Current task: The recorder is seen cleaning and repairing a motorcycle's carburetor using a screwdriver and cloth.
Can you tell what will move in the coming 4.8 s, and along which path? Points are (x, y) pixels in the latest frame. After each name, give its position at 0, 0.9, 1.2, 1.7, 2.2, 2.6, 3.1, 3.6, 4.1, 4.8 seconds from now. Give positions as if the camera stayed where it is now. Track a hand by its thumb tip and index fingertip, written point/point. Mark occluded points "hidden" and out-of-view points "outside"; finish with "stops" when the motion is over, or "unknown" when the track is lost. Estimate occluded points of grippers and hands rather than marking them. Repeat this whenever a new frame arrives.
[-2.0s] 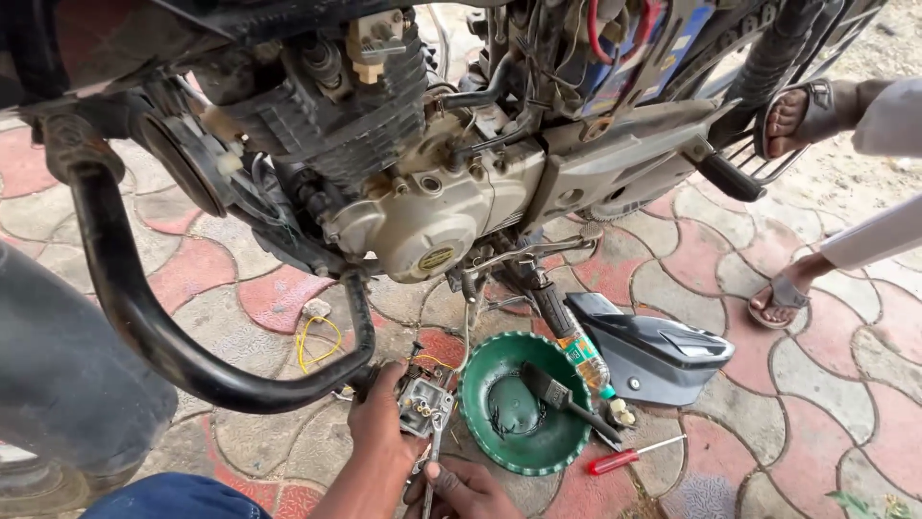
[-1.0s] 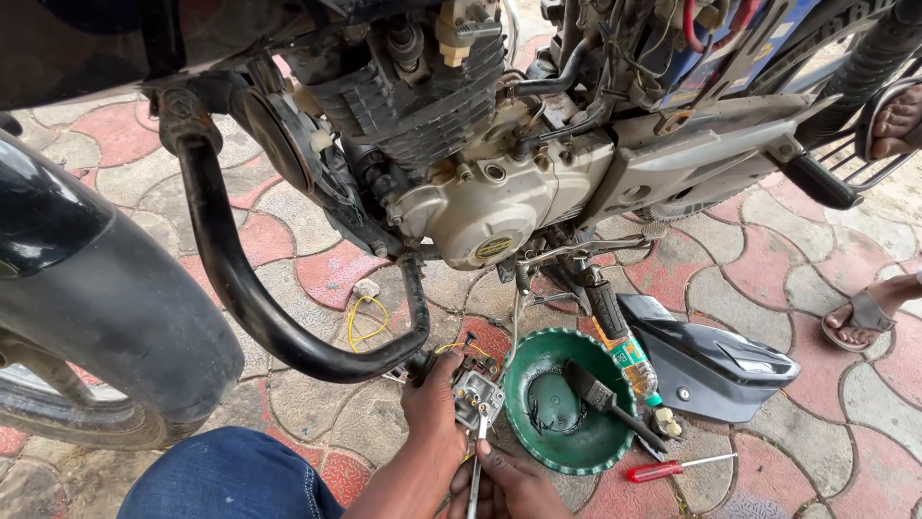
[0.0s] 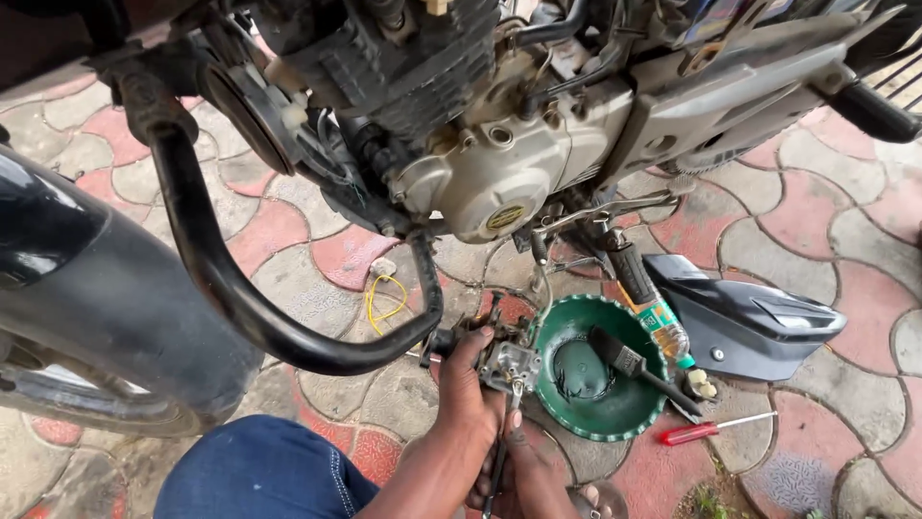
silver ring spanner: (501, 450) (513, 412) (549, 411) (539, 474) stops
left hand: (483, 332)/(480, 323) (484, 325)/(479, 320) (516, 345)/(501, 334) (488, 325)/(468, 322) (497, 333)/(479, 327) (498, 339)/(477, 329) (494, 339)/(480, 337) stops
right hand: (515, 409)/(483, 438) (520, 406)/(539, 446) (542, 426)/(565, 414) (523, 434)/(528, 430) (528, 387)/(537, 383) (529, 386)/(539, 379) (531, 390)/(540, 364) (533, 385)/(541, 378) (530, 387)/(544, 376) (538, 388)/(542, 379)

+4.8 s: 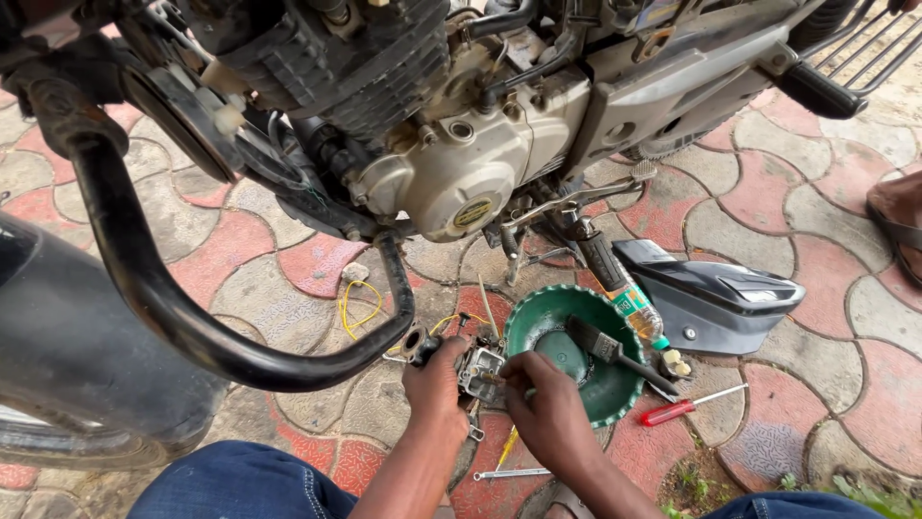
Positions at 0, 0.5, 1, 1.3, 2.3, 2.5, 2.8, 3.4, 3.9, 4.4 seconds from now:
grey metal carburetor: (477, 371) (476, 366) (474, 364) (475, 363) (481, 366) (483, 367) (477, 368) (476, 360) (467, 364) (470, 352)
small brass carburetor jet: hidden hidden hidden hidden (532, 360) (595, 332) (742, 255) (763, 225) hidden hidden
left hand: (465, 340)/(448, 339) (464, 340)/(452, 339) (461, 338)/(452, 339) (461, 336)/(453, 336) (463, 338)/(459, 334) (462, 350)/(462, 341) (455, 340)/(451, 334) (456, 329)/(452, 325) stops
right hand: (507, 387)/(511, 377) (498, 386)/(511, 372) (502, 387)/(507, 360) (502, 385)/(505, 366) (530, 367)/(538, 356) (589, 339)/(602, 316) (705, 255)/(769, 226) (732, 220)/(802, 200) (797, 265)/(795, 260) (680, 349)/(686, 351)

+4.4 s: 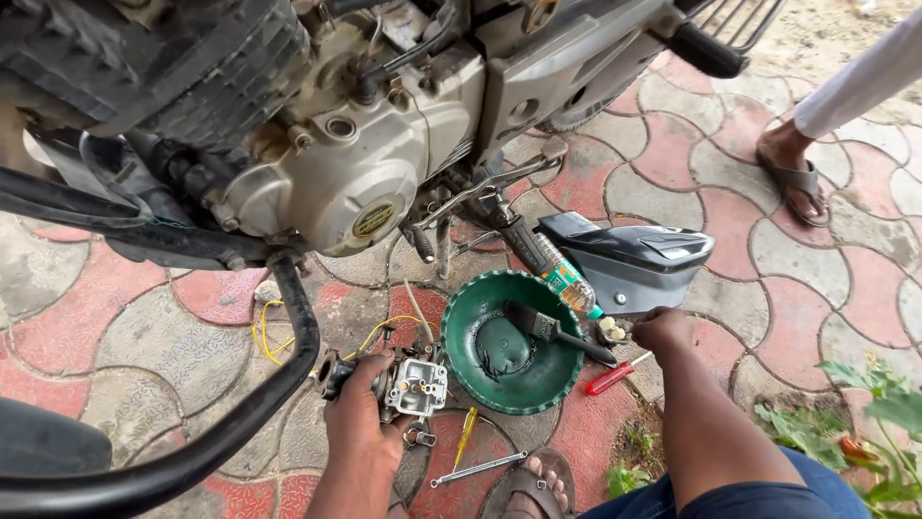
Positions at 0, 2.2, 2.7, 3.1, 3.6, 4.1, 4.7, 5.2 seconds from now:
grey metal carburetor: (409, 385) (427, 391) (423, 388) (414, 398) (421, 403) (411, 398) (407, 396) (376, 372)
yellow screwdriver: (465, 437) (465, 437) (465, 437) (465, 437) hidden hidden (388, 509) (384, 475)
left hand: (384, 358)/(376, 357) (397, 362)/(389, 357) (390, 360)/(384, 352) (393, 361)/(383, 355) (397, 363)/(387, 355) (384, 358)/(383, 353) (366, 357)/(376, 356) (338, 338)/(356, 332)

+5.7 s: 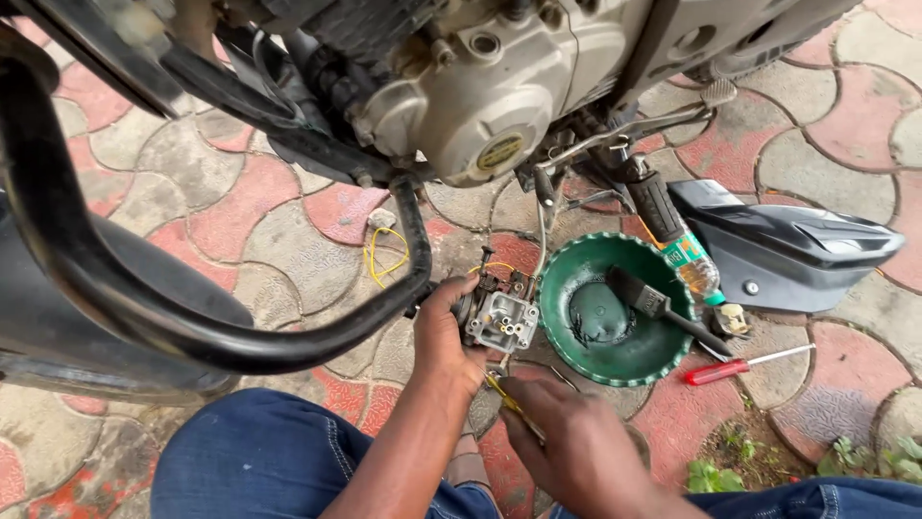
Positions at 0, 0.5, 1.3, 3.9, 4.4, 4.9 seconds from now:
grey metal carburetor: (498, 316) (504, 342) (507, 348) hidden (489, 342) (499, 352)
yellow screwdriver: (514, 407) (684, 366) (596, 405) hidden hidden hidden
left hand: (470, 278)/(475, 279) (481, 303)/(478, 298) (487, 309)/(481, 302) unknown
right hand: (512, 420)/(506, 382) (679, 398)/(676, 344) (597, 423)/(595, 379) unknown

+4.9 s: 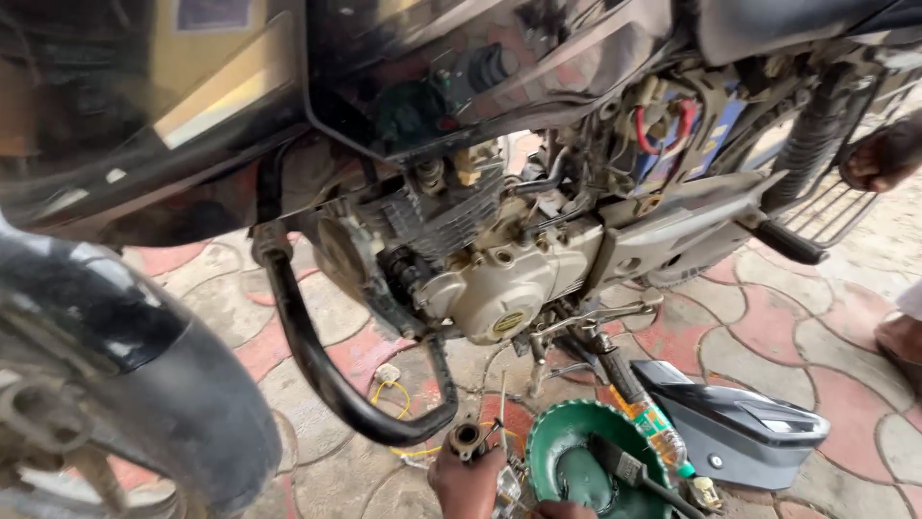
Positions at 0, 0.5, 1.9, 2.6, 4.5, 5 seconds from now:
grey metal carburetor: (490, 473) (493, 470) (502, 461) (508, 454) hidden (520, 493)
yellow screwdriver: hidden hidden (548, 483) (573, 481) hidden (598, 492)
left hand: (500, 451)/(478, 435) (501, 451)/(471, 430) (487, 439)/(476, 428) (490, 434)/(482, 419) unknown
right hand: (539, 510)/(542, 511) (536, 518)/(543, 505) (544, 500)/(551, 475) (569, 496)/(576, 475) unknown

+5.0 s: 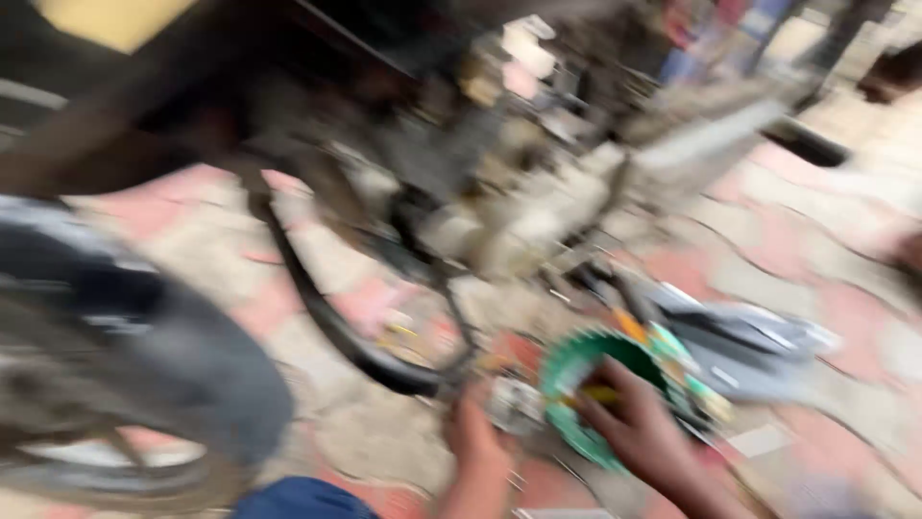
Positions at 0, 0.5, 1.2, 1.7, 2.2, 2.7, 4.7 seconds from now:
grey metal carburetor: (511, 402) (512, 393) (512, 379) (510, 386) (496, 370) (492, 369) hidden
yellow screwdriver: (588, 395) (622, 369) (586, 353) (571, 369) (567, 365) (554, 377) hidden
right hand: (578, 408)/(589, 398) (608, 357)/(616, 352) (596, 358)/(580, 354) (579, 373)/(570, 362) (576, 370)/(573, 358) (552, 380)/(560, 369) unknown

